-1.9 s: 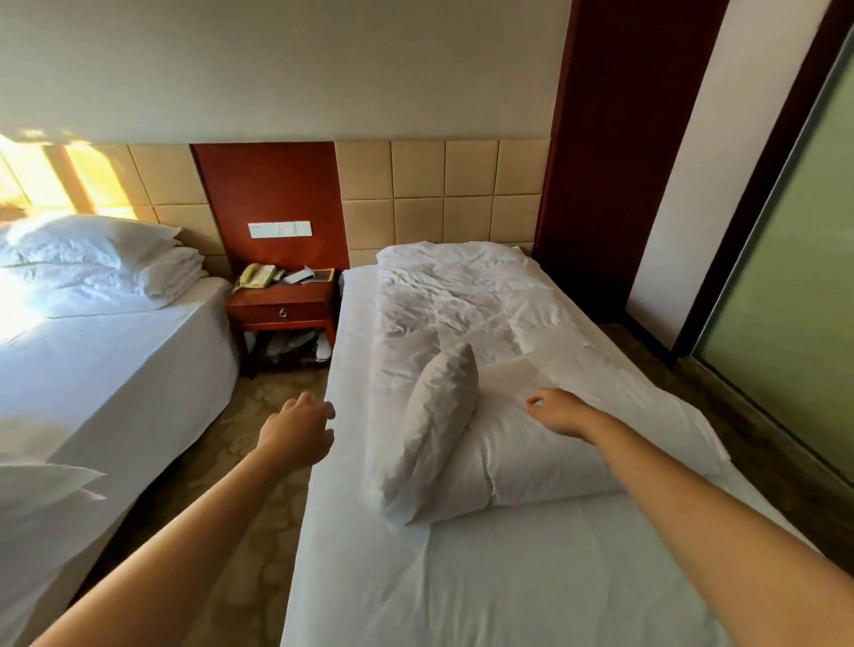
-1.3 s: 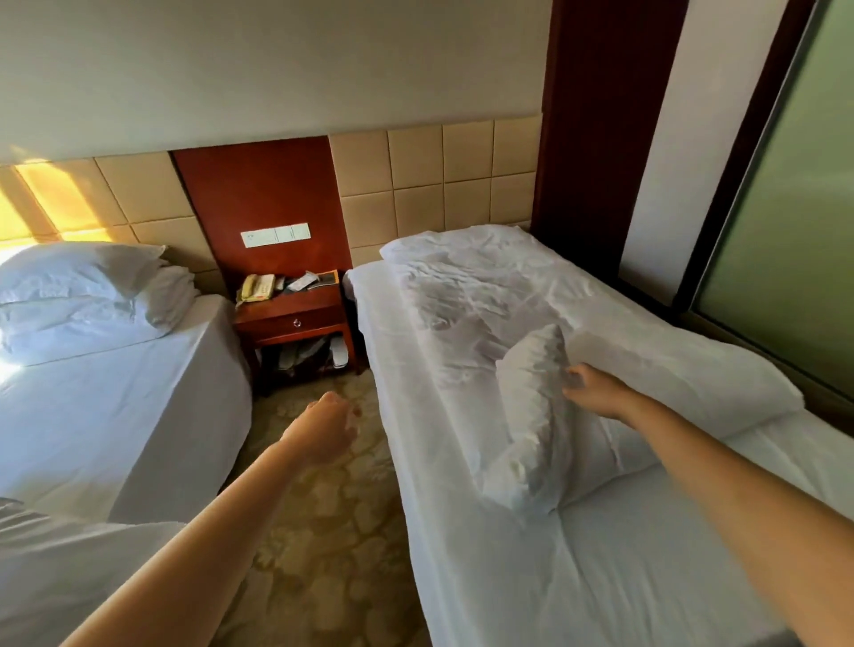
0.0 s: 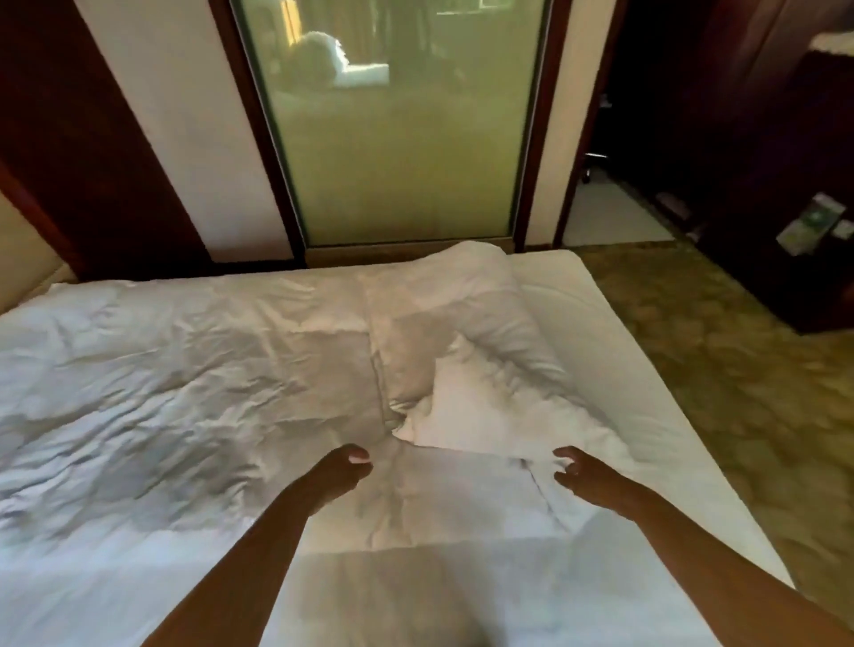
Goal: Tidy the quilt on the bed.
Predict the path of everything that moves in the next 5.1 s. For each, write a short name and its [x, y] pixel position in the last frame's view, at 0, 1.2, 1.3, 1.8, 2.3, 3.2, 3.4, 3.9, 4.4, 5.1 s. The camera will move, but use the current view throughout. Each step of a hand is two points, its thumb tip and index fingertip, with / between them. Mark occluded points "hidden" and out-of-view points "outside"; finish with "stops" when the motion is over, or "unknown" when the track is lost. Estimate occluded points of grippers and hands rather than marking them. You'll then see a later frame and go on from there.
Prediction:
white quilt: [314, 407] [290, 370] [273, 374] [275, 379] [294, 378] [301, 357] [209, 335] [47, 293] [46, 351] [52, 377]
left hand: [362, 471]/[364, 464] [317, 458]/[315, 460] [255, 486]/[274, 475] [281, 427]/[278, 443] [348, 435]/[349, 416] [347, 334]/[345, 320] [285, 279]/[296, 264] outside outside outside
right hand: [555, 476]/[556, 457] [382, 464]/[385, 464] [338, 468]/[344, 471] [333, 479]/[360, 479] [332, 399]/[363, 356] [340, 387]/[336, 391] [254, 342]/[252, 347] outside [49, 401]/[41, 406] [6, 446]/[31, 434]

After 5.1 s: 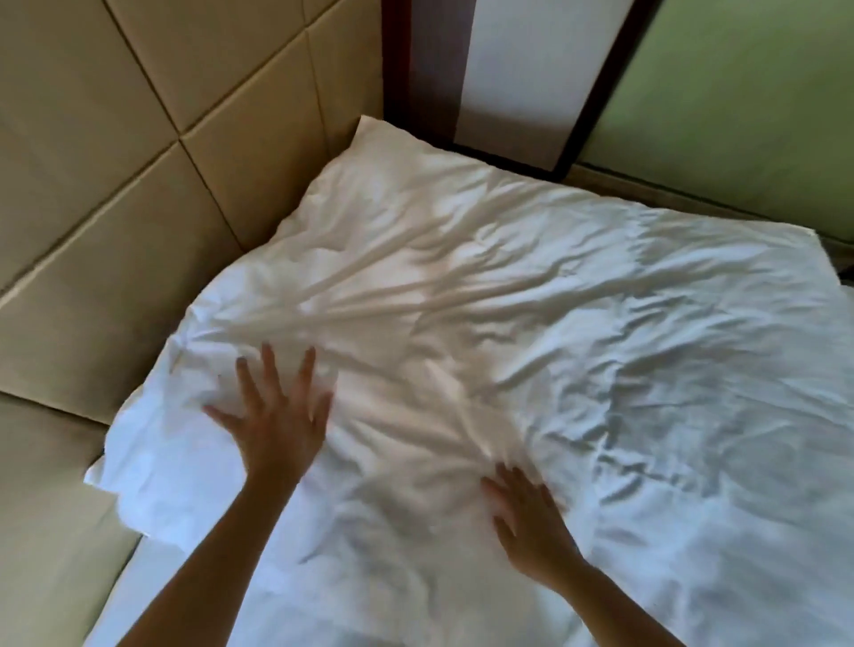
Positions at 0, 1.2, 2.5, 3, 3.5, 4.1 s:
white quilt: [520, 394] [587, 446] [443, 347] [448, 363] [490, 367] [490, 367]
left hand: [317, 403]/[298, 367] outside [187, 486]/[177, 470] [138, 545]/[136, 515] [262, 446]/[248, 449] [295, 440]/[245, 425]
right hand: [495, 519]/[485, 477] outside [347, 555]/[328, 500] [240, 415]/[232, 389] [312, 264]/[310, 233] [450, 456]/[444, 434]

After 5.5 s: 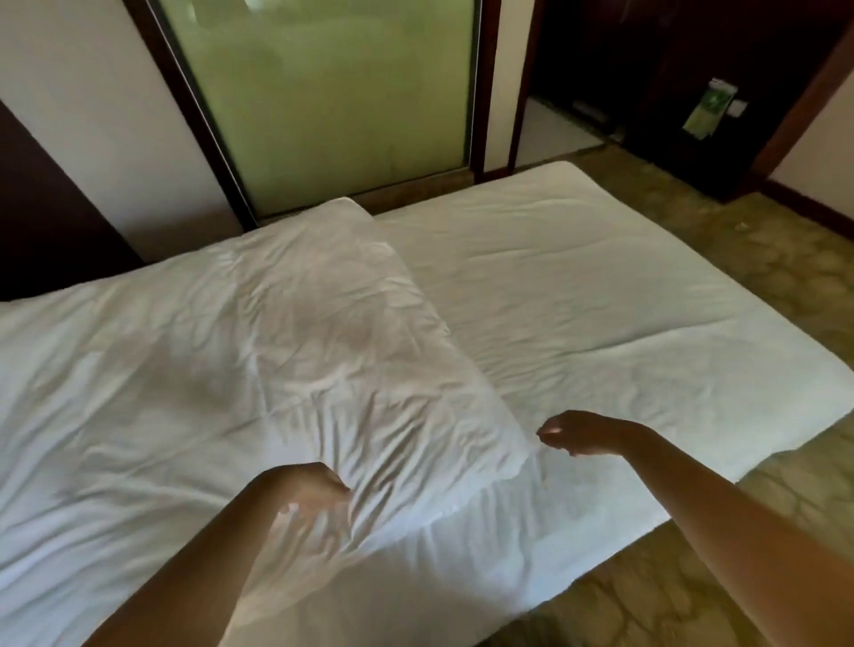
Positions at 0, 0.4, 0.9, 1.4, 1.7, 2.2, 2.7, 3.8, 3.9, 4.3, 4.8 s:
left hand: [355, 490]/[345, 502] [552, 277]/[545, 279] [745, 112]/[742, 121] [827, 45]/[813, 52] [822, 32]/[806, 35] [824, 15]/[808, 17] outside [504, 13]/[496, 20] [480, 19]/[472, 28] [392, 48]/[387, 60] [399, 136]/[403, 149]
right hand: [544, 430]/[548, 433] [756, 259]/[729, 252] outside outside outside outside outside outside outside outside [292, 81]/[280, 85]

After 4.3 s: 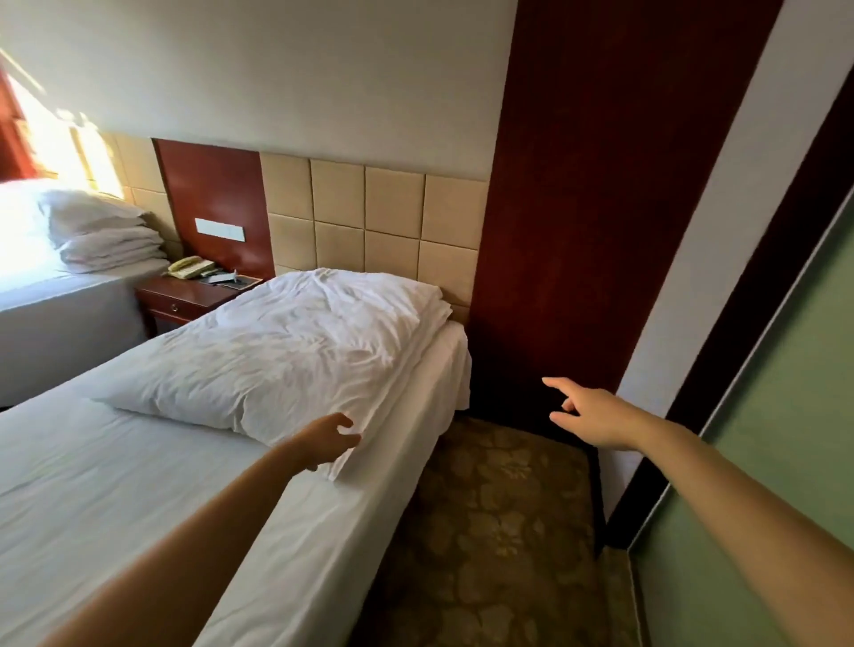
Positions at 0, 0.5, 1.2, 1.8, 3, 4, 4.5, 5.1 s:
white quilt: [294, 354] [294, 354] [328, 334] [295, 400] [295, 400] [295, 400] [364, 311] [365, 314]
left hand: [360, 434]/[353, 425] [293, 443]/[277, 441] [326, 436]/[325, 429] [314, 411]/[294, 424] [315, 355]/[295, 359] [411, 321]/[386, 323] [422, 329]/[418, 321] [436, 347]/[428, 342]
right hand: [549, 412]/[544, 373] [415, 344]/[402, 328] [378, 403]/[345, 385] [308, 349]/[292, 348] [343, 329]/[337, 328] [406, 298]/[405, 300] [427, 312]/[443, 322] [439, 316]/[444, 323]

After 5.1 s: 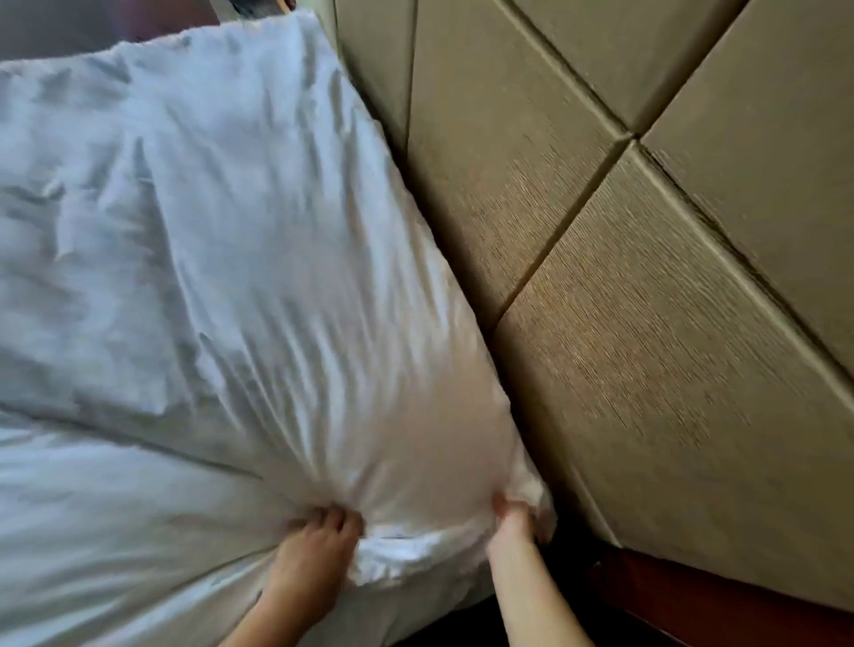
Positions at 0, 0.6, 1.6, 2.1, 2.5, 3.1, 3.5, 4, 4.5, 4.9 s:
white quilt: [227, 327] [195, 343] [195, 343] [195, 343] [195, 343] outside [25, 317] [259, 210] [255, 239] [255, 226]
left hand: [312, 640]/[342, 556] [331, 449]/[317, 376] outside outside outside outside outside [80, 381]/[87, 306] [52, 368]/[14, 349] [27, 425]/[45, 434]
right hand: [481, 474]/[491, 488] [375, 326]/[387, 290] [14, 420]/[5, 381] outside outside outside outside [533, 318]/[543, 320] [465, 292]/[475, 284] [460, 303]/[509, 340]

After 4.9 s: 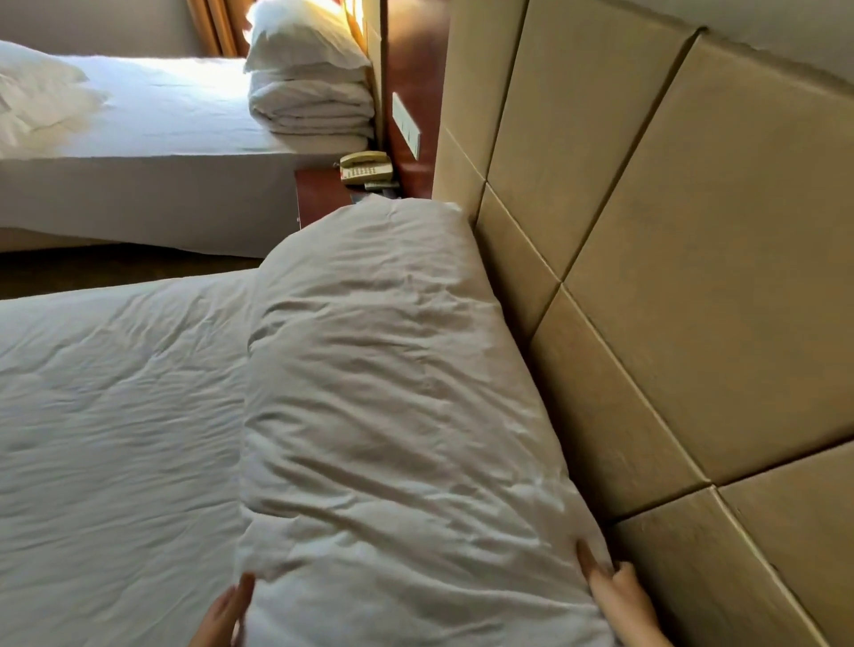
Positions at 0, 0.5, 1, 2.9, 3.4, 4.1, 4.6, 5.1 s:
white quilt: [407, 427] [402, 468] [384, 493] hidden hidden outside outside outside
left hand: [250, 581]/[249, 586] [139, 501]/[169, 512] outside unknown
right hand: [574, 534]/[608, 566] [619, 465]/[615, 476] [567, 583]/[574, 586] unknown

